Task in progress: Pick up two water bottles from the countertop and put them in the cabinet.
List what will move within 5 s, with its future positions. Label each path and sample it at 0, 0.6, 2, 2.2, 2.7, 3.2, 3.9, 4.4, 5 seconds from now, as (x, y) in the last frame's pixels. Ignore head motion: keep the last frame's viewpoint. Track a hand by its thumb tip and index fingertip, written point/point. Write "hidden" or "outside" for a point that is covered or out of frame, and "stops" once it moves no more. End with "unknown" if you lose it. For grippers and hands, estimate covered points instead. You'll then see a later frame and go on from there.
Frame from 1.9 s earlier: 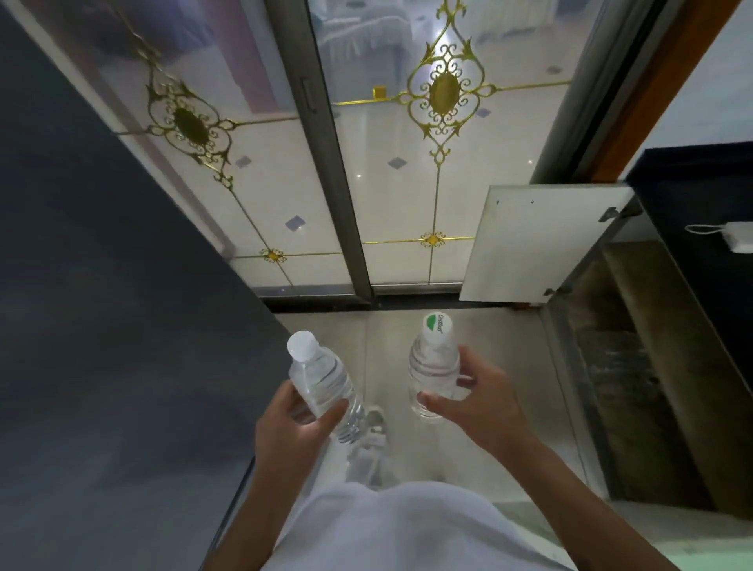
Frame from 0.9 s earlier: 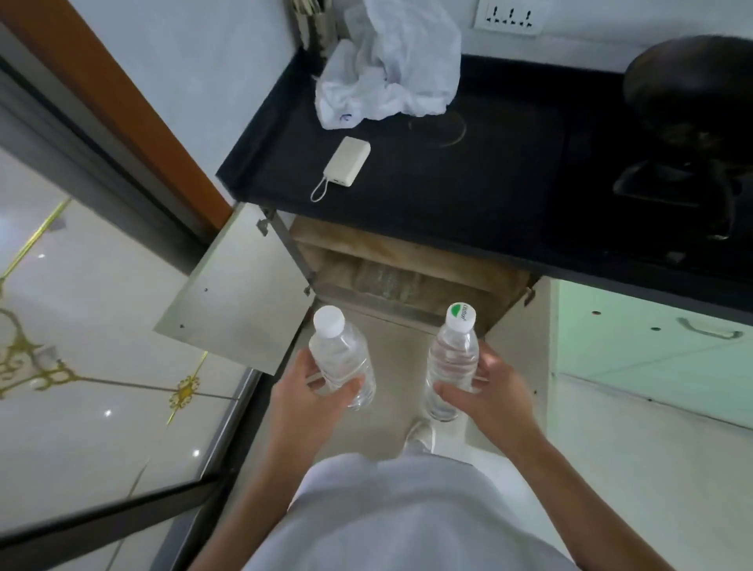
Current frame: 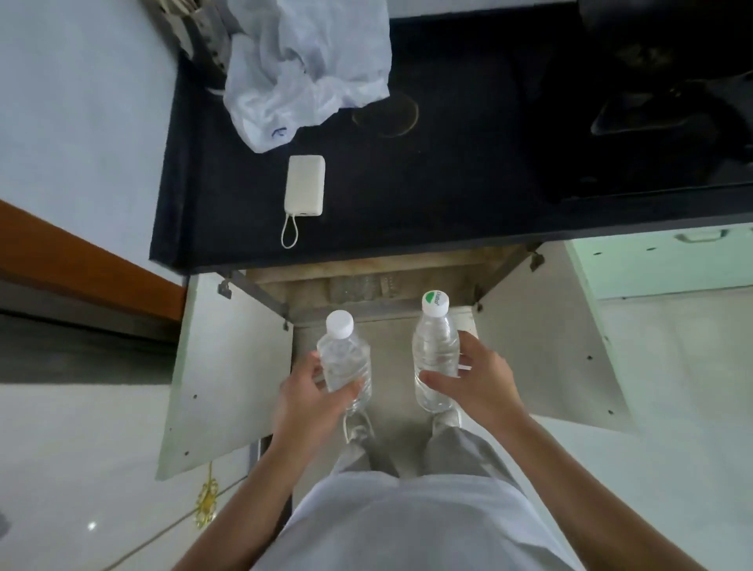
clear water bottle with plain white cap: (345, 361) (375, 339) (360, 304) (358, 299) (356, 304) (357, 299) (374, 291) (396, 279) (415, 279)
clear water bottle with green-and-white cap: (435, 352) (412, 318) (395, 294) (388, 287) (377, 284) (377, 286) (386, 286) stops
left hand: (365, 382)/(339, 360) (388, 351)/(373, 338) (366, 311)/(363, 304) (364, 302)/(361, 298) (360, 304)/(357, 300) (362, 299)/(358, 296) (379, 290)/(375, 287) (401, 272)/(394, 276) (422, 278)/(413, 269)
right hand: (421, 376)/(437, 344) (403, 332)/(417, 316) (394, 287)/(398, 284) (386, 274)/(389, 272) (382, 277)/(385, 273) (382, 285)/(384, 280) (389, 287)/(389, 287) (419, 285)/(418, 287) (432, 287)/(431, 289)

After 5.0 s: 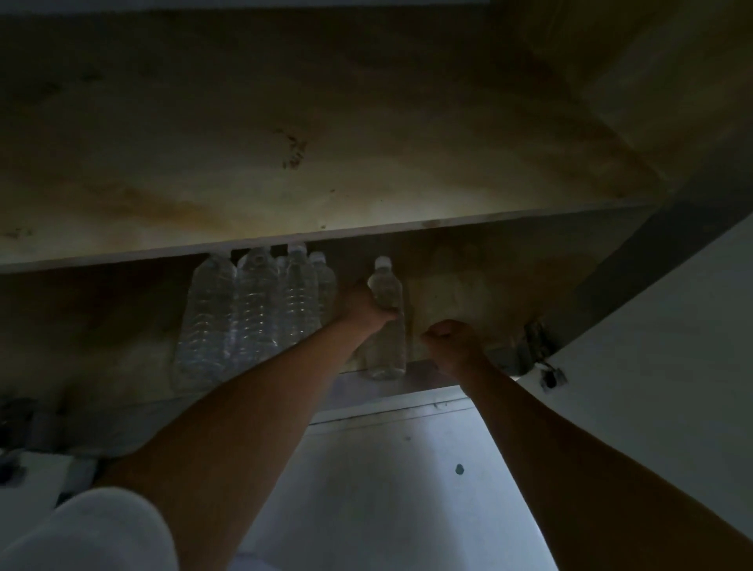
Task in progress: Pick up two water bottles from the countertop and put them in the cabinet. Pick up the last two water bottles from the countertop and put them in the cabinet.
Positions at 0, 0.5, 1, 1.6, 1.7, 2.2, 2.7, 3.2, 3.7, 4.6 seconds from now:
clear water bottle with plain white cap: (386, 320) (386, 318) (354, 304) (350, 305) (350, 305) hidden hidden hidden hidden hidden
left hand: (401, 314)/(379, 297) (311, 306)/(313, 300) (232, 346)/(225, 319) (152, 438)/(147, 437) (63, 520)/(64, 496) unknown
right hand: (425, 335)/(424, 339) (385, 337)/(393, 331) (367, 323)/(363, 314) (387, 387)/(400, 361) (401, 442)/(414, 385) unknown

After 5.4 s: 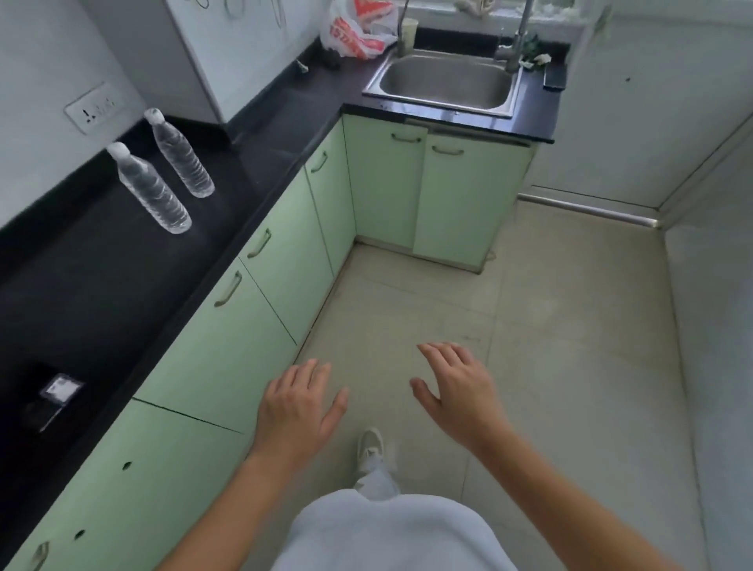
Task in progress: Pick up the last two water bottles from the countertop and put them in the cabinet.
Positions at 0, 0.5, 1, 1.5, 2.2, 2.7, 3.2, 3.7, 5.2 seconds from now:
clear water bottle with plain white cap: (149, 190) (149, 190) (149, 190) (149, 190) (148, 192) (150, 194) (194, 194) (191, 226) outside
clear water bottle with green-and-white cap: (181, 154) (181, 154) (181, 154) (181, 154) (178, 157) (173, 158) (228, 155) (212, 188) outside
left hand: (340, 393)/(320, 379) (383, 240)/(368, 234) (299, 210)/(281, 217) (192, 215)/(176, 227) (171, 197)/(146, 203) (176, 194)/(145, 199) (217, 193)/(194, 200) (218, 225)/(200, 233) outside
right hand: (417, 380)/(427, 352) (443, 263)/(454, 250) (358, 188)/(356, 177) (236, 187)/(231, 178) (190, 158)/(190, 150) (182, 168)/(171, 153) (242, 162)/(223, 151) (231, 188)/(204, 184) outside

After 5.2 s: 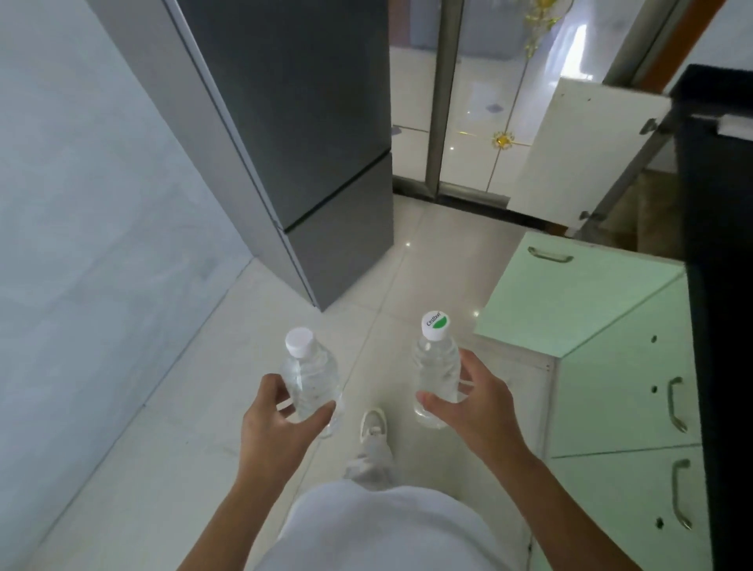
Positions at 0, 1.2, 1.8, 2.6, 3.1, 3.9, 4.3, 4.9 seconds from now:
clear water bottle with plain white cap: (312, 381) (402, 94) (485, 70) (576, 76) (597, 91) (588, 213) (592, 253) (608, 245)
clear water bottle with green-and-white cap: (435, 369) (458, 100) (527, 87) (592, 107) (611, 102) (591, 225) (587, 270) (598, 278)
left hand: (333, 410)/(302, 395) (406, 131)/(392, 117) (477, 103)/(476, 91) (553, 106)/(563, 97) (572, 115)/(582, 108) (569, 224)/(578, 222) (579, 262)/(589, 259) (608, 255)/(607, 253)
right hand: (419, 399)/(438, 361) (444, 133)/(460, 114) (507, 114)/(526, 110) (569, 131)/(585, 135) (586, 128)/(600, 133) (580, 232)/(585, 242) (582, 273)/(588, 282) (600, 280)/(599, 286)

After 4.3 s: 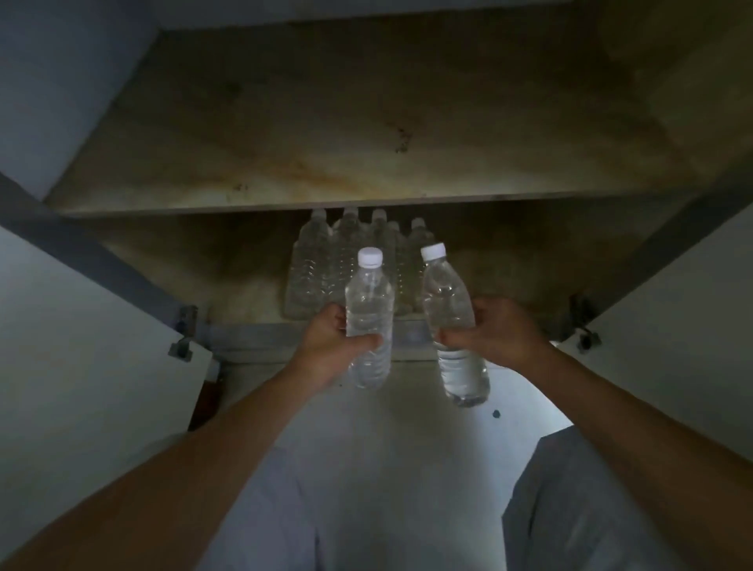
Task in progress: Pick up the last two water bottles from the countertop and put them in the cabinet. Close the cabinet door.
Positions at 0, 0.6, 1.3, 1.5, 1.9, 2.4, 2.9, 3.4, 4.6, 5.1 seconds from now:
clear water bottle with plain white cap: (369, 318) (345, 281) (322, 260) (326, 262) (322, 265) (320, 263) (321, 264) (318, 264) hidden hidden
clear water bottle with green-and-white cap: (453, 325) (435, 298) (416, 265) (413, 266) (411, 264) (411, 260) (413, 260) (409, 259) hidden hidden
left hand: (380, 346)/(358, 324) (355, 282)/(346, 284) (326, 240)/(319, 252) (333, 244)/(324, 258) (344, 287)/(321, 256) (337, 276)/(312, 257) (326, 279)/(311, 259) (326, 272)/(308, 253) unknown
right hand: (432, 336)/(445, 320) (416, 295)/(427, 296) (403, 256)/(412, 262) (406, 270)/(411, 266) (404, 293)/(413, 271) (406, 285)/(417, 264) (403, 286)/(420, 261) (386, 305)/(420, 258) unknown

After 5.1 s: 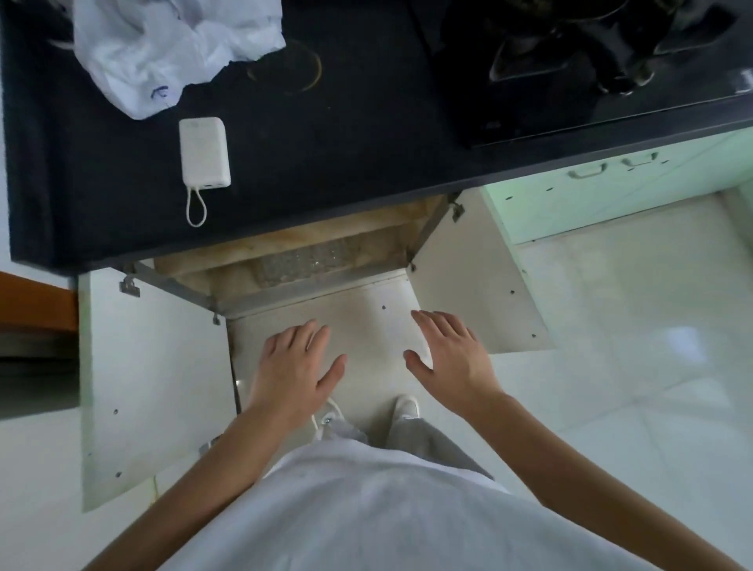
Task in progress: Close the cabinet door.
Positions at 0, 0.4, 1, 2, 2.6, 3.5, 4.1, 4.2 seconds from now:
pale green cabinet door with metal handle: (480, 277) (480, 277) (480, 277) (470, 277) (409, 270) (382, 235) (383, 243) (383, 243)
left hand: (338, 357)/(318, 339) (396, 346)/(371, 313) (554, 343)/(505, 318) (537, 339)/(518, 320) (390, 317)/(386, 315) (325, 236)/(320, 224) (322, 331)/(304, 328) (324, 363)/(304, 359)
right hand: (409, 349)/(417, 311) (466, 340)/(476, 300) (570, 311)/(565, 276) (517, 306)/(511, 300) (416, 298)/(411, 298) (355, 229)/(353, 230) (381, 302)/(379, 279) (387, 324)/(382, 292)

